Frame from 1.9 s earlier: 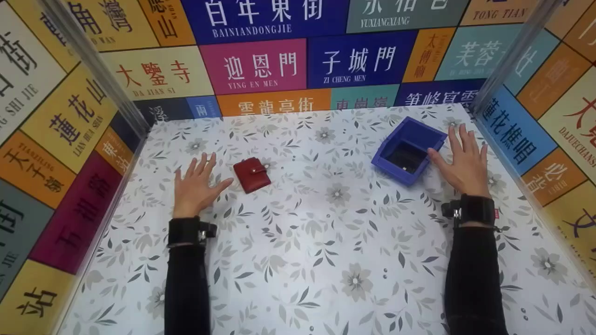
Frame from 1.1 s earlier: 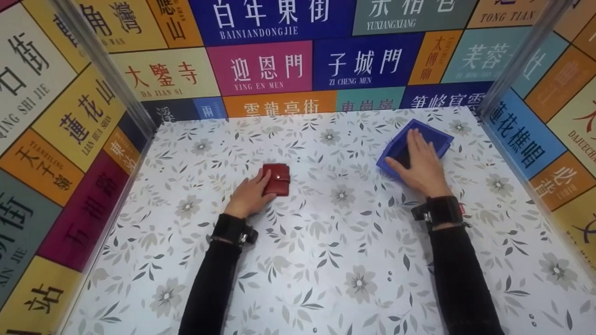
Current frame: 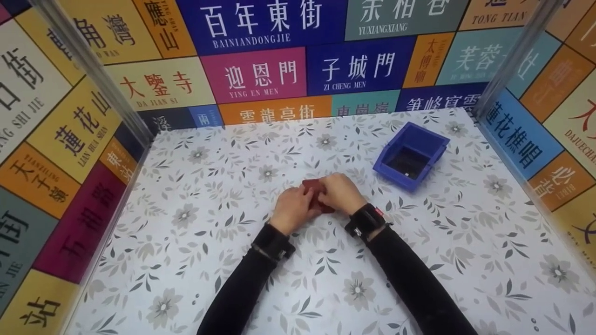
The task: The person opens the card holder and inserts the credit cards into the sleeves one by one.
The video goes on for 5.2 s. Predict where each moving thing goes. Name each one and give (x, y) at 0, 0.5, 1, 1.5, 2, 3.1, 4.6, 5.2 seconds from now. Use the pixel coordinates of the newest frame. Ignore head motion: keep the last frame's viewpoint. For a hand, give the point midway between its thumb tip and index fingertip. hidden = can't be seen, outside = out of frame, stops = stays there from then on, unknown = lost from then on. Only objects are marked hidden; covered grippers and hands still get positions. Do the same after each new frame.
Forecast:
left hand: (322, 195) (322, 194) (322, 195) (321, 195) (317, 194) (294, 197) stops
right hand: (327, 190) (347, 185) (356, 193) (355, 193) (356, 193) (357, 193) (405, 161) (403, 151)

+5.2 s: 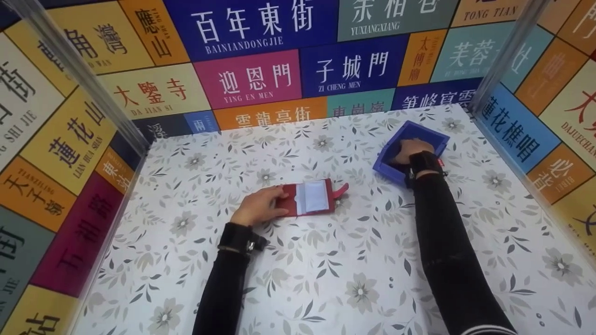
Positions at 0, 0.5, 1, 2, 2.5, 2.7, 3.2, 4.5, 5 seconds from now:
black credit card: hidden hidden (399, 158) (402, 147) (384, 154) (353, 162) (309, 182) (287, 184) (288, 190)
left hand: (293, 200) (294, 200) (293, 201) (294, 201) (299, 187) (305, 181) (310, 177) (290, 178) (291, 184)
right hand: (401, 150) (410, 148) (415, 140) (418, 132) (394, 139) (366, 146) (318, 167) (324, 192) (326, 193)

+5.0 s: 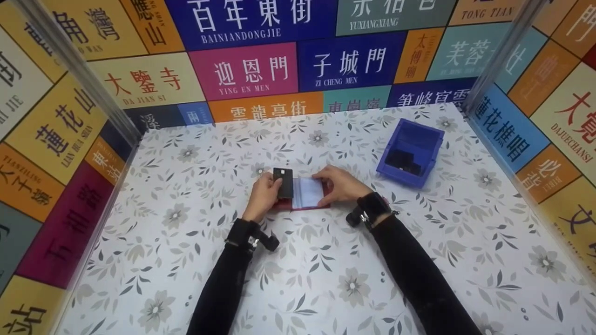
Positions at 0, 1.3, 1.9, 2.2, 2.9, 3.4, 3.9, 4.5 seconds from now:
black credit card: (283, 183) (292, 191) (291, 192) (292, 192) (296, 190) (302, 191) (311, 192) (311, 192)
left hand: (286, 178) (295, 184) (293, 185) (293, 185) (299, 183) (302, 185) (311, 191) (302, 196)

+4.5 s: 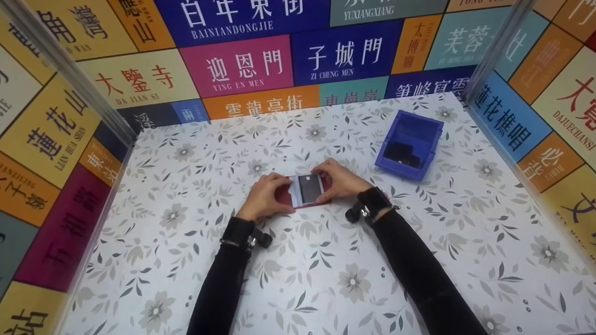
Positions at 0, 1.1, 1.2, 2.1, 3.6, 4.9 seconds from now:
black credit card: (309, 188) (299, 185) (293, 189) (285, 191) stops
black credit card: (399, 151) (399, 151) (399, 151) (399, 151) (397, 144) (422, 119)
left hand: (300, 192) (293, 184) stops
right hand: (319, 183) (310, 172) (306, 176) unknown

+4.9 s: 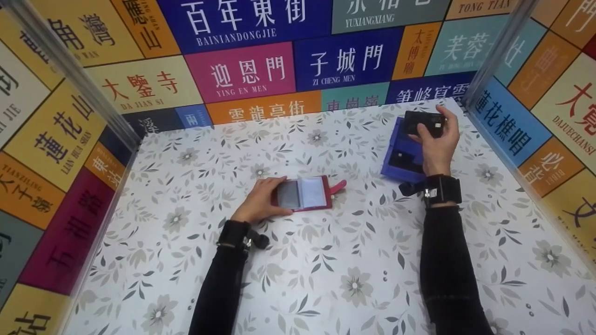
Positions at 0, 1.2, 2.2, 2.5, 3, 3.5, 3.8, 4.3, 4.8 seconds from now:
red card holder: (302, 194) (301, 194) (299, 195) (298, 197) (295, 197) (293, 196) stops
black credit card: (423, 124) (425, 122) (311, 170) (306, 179) (307, 186) (305, 190) (306, 191) (304, 192) (299, 193)
right hand: (432, 114) (439, 110) (320, 160) (315, 169) (316, 177) (314, 183) (314, 184) (312, 183) (307, 183)

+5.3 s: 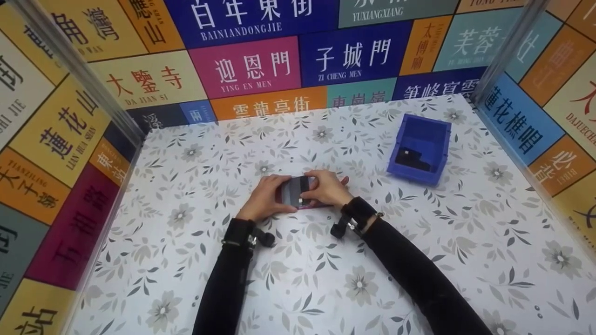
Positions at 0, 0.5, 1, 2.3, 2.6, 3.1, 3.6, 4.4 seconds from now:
red card holder: (292, 193) (294, 195) (300, 196) (306, 191) stops
black credit card: (410, 157) (410, 157) (410, 157) (410, 157) (404, 151) (405, 150) (413, 143) (389, 138)
right hand: (309, 180) (307, 182) (306, 187) (410, 129) (410, 143) (408, 144) (424, 125) (406, 120)

